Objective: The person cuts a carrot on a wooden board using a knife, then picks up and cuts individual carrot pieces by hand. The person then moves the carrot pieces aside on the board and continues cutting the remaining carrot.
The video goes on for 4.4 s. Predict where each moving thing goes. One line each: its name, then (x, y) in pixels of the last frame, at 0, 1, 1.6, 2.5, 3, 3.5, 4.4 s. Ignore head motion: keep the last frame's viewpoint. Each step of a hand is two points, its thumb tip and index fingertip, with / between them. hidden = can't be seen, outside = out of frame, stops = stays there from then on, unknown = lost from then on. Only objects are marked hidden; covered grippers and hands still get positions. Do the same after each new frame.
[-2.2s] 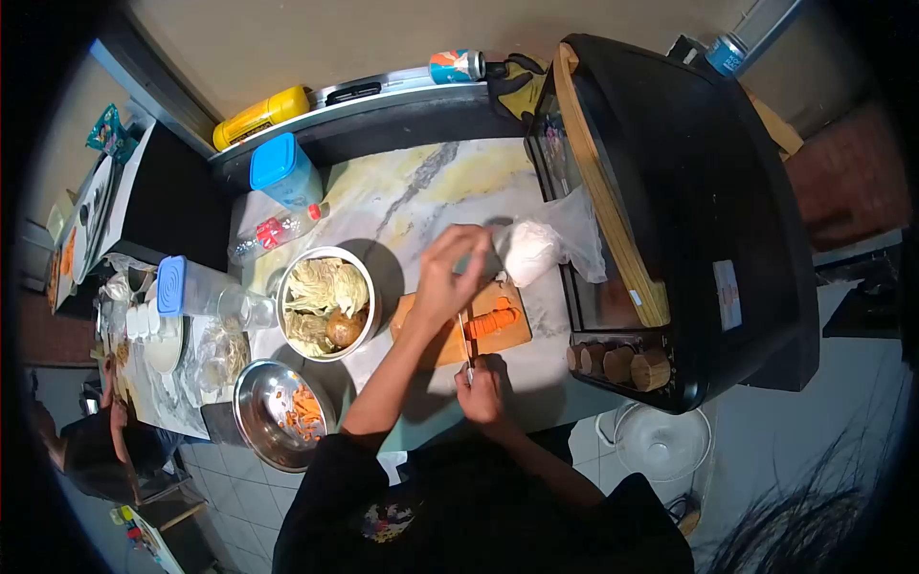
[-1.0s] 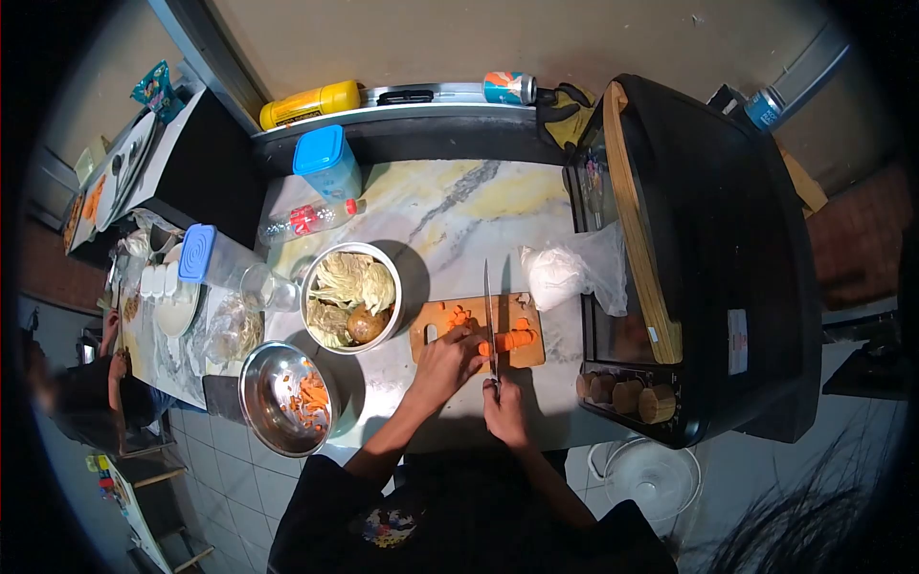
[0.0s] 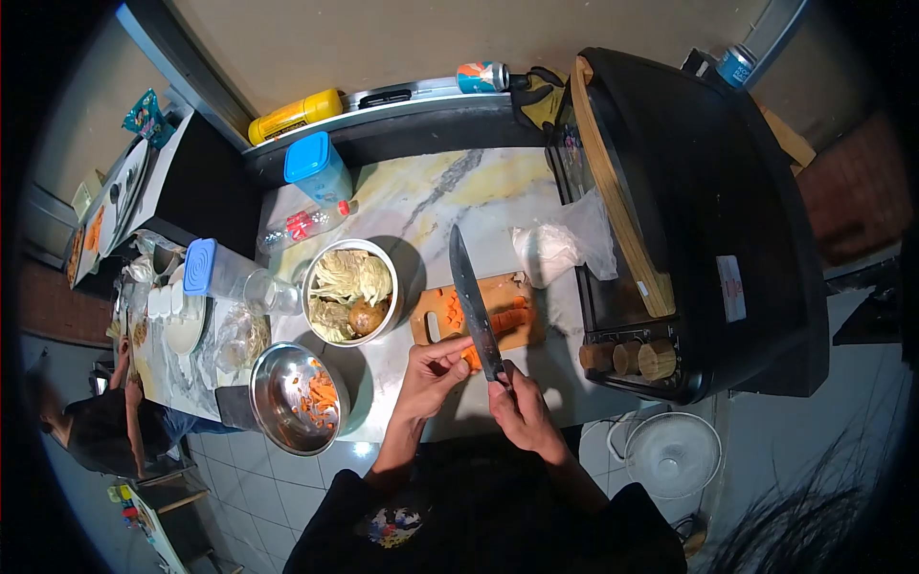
kitchen knife: (472, 307) (480, 303) (482, 306) (475, 317) (482, 308) (475, 318) (473, 341)
carrot slice: (472, 357) (475, 352) (477, 355) (470, 356) (479, 371) (478, 371) (477, 381)
left hand: (470, 367)/(474, 337) (466, 356)/(474, 335) (467, 361)/(473, 338) (472, 358)/(473, 336) (482, 377)/(480, 355) (483, 375)/(481, 352) (479, 384)/(480, 360)
right hand: (493, 385)/(490, 382) (492, 386)/(494, 387) (494, 388)/(494, 388) (490, 395)/(493, 394) (496, 393)/(498, 388) (495, 400)/(499, 392) (498, 408)/(503, 407)

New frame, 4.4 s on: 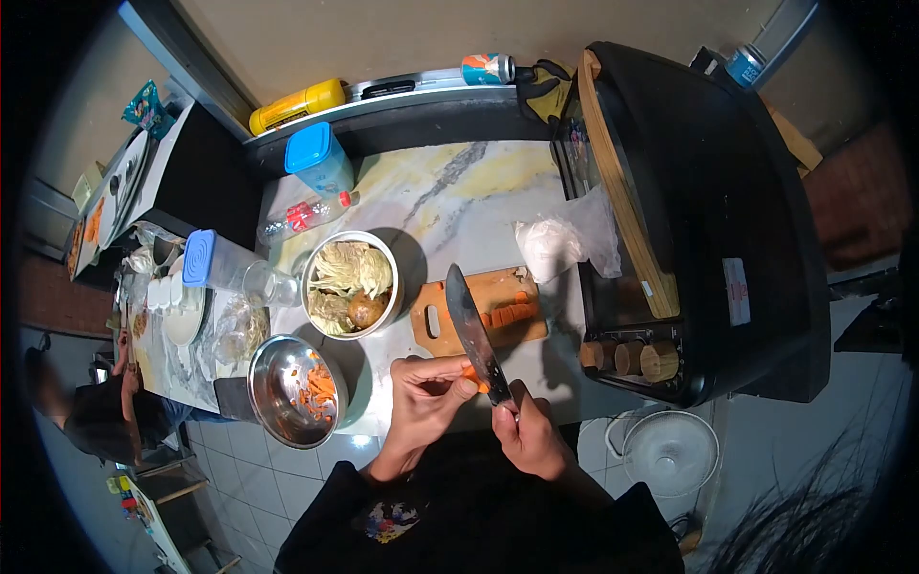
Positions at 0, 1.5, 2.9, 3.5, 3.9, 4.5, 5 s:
kitchen knife: (474, 337) (491, 315) (497, 298) (495, 305) (486, 306) (487, 300) (496, 298)
carrot slice: (477, 379) (490, 371) (480, 321) hidden hidden hidden hidden
left hand: (478, 382)/(480, 358) (482, 375)/(486, 351) (481, 335)/(479, 311) (484, 296)/(484, 281) (464, 296)/(466, 282) (470, 327)/(472, 309) (480, 324)/(480, 302)
right hand: (497, 406)/(503, 405) (497, 395)/(502, 392) (501, 350)/(505, 353) (495, 355)/(500, 357) (488, 359)/(494, 354) (490, 356)/(497, 334) (496, 354)/(503, 359)

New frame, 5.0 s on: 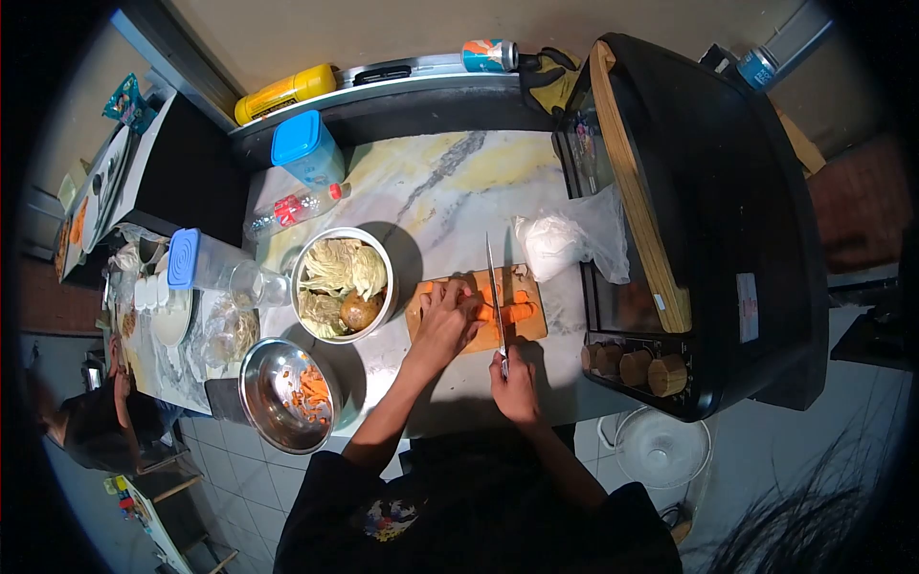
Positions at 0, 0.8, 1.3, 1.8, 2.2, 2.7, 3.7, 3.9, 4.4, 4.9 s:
kitchen knife: (495, 298) (509, 296) (509, 296) (511, 296) (510, 295) (513, 297) (521, 295) stops
carrot slice: (484, 311) (486, 297) (484, 291) (492, 287) stops
carrot slice: hidden (488, 319) (488, 319) (488, 319) (485, 322) (484, 322) (489, 321) (490, 320) (488, 294) (494, 288)
left hand: (479, 326)/(479, 304) (482, 311)/(476, 290) (480, 308)/(474, 284) (488, 304)/(484, 277) (482, 339)/(483, 313) (479, 338)/(477, 314) (484, 335)/(483, 309) (488, 335)/(492, 305) (487, 306)/(483, 274) (494, 302)/(493, 266)
right hand: (495, 357)/(502, 362) (503, 352)/(507, 354) (503, 353)/(509, 361) (504, 352)/(509, 355) (505, 349)/(510, 358) stops

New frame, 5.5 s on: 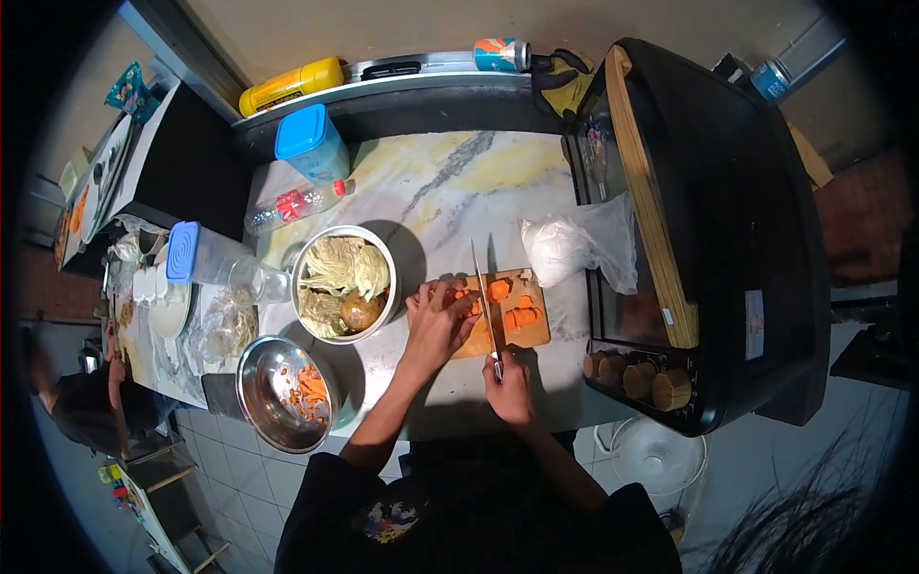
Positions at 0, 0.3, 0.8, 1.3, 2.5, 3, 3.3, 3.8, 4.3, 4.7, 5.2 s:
kitchen knife: (485, 304) (482, 306) (489, 319) (490, 327) (493, 324) (487, 320) stops
left hand: (471, 320)/(474, 299) (470, 321)/(471, 304) (486, 303)/(488, 286) (515, 274)/(509, 228) (537, 255)/(525, 207) (525, 249)/(513, 205) (526, 243)/(514, 200) (526, 240)/(514, 197) (520, 226)/(502, 185) (505, 201)/(485, 160) (510, 210)/(495, 172)

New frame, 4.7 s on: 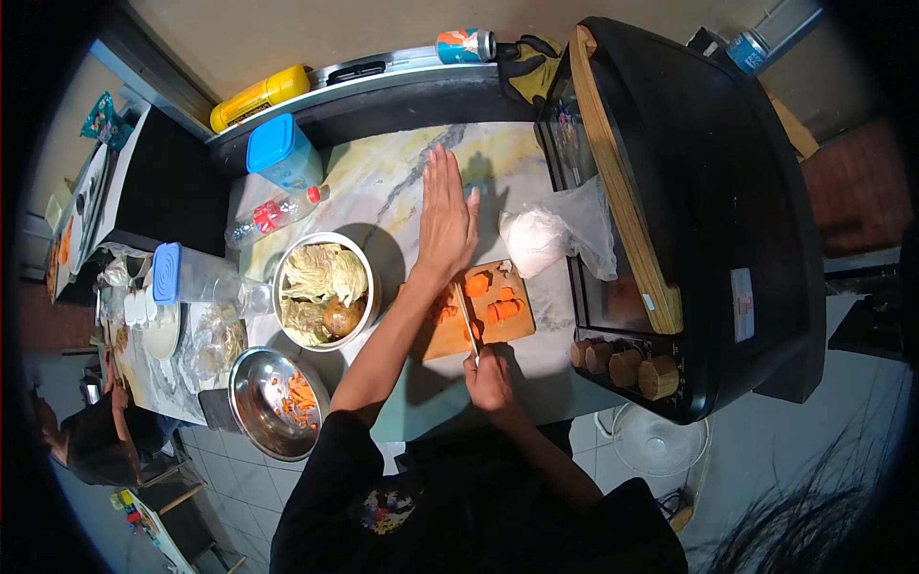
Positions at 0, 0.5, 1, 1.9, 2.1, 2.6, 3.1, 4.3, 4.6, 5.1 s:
left hand: (475, 194)/(451, 155) (482, 202)/(464, 166) (427, 246)/(428, 239) (445, 342)/(445, 329) (426, 340)/(426, 325) (421, 340)/(415, 318) (406, 358)/(395, 342) (418, 355)/(418, 339) (436, 352)/(437, 336) (452, 357)/(453, 330)

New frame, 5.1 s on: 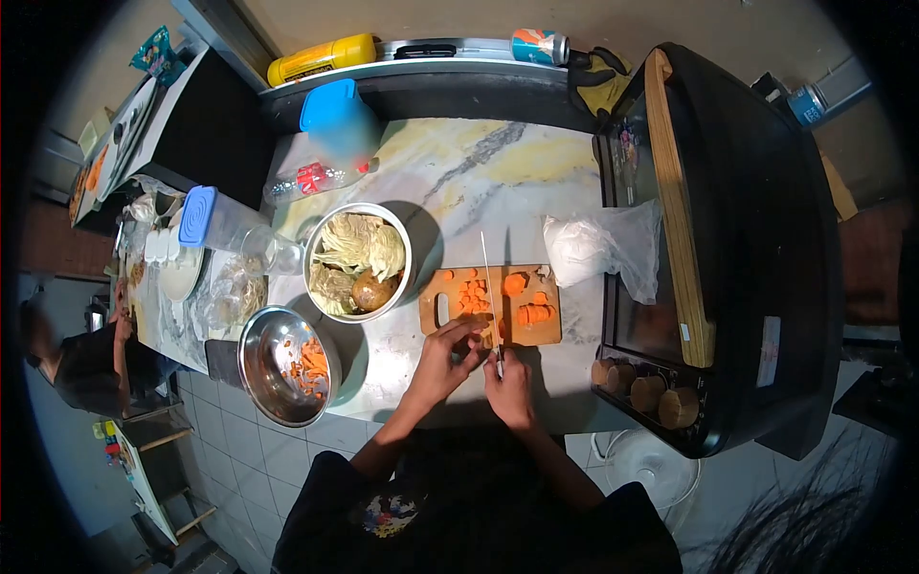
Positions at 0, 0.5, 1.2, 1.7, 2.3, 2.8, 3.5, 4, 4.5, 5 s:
kitchen knife: (491, 298) (517, 305) (517, 304) (509, 303) (516, 294) (501, 305) (486, 326) (464, 348) (428, 365) (446, 359)
carrot slice: (501, 329) (505, 328) (487, 324) (487, 328) (486, 340) (492, 352) (483, 373) (479, 382) (474, 390) (484, 388)
left hand: (477, 352)/(484, 325) (501, 340)/(509, 315) (493, 339)/(494, 311) (490, 339)/(491, 317) (478, 344)/(489, 327) (485, 363)/(495, 334) (475, 383)/(481, 366) (481, 390)/(482, 380) (477, 397)/(470, 389) (479, 392)/(478, 390)
right hand: (490, 358)/(495, 358) (509, 360)/(515, 365) (510, 360)/(515, 368) (508, 371)/(507, 380) (513, 386)/(511, 401) (508, 397)/(505, 409) (503, 416)/(492, 406) (498, 427)/(502, 427) (489, 440)/(499, 432) (485, 435)/(495, 419)

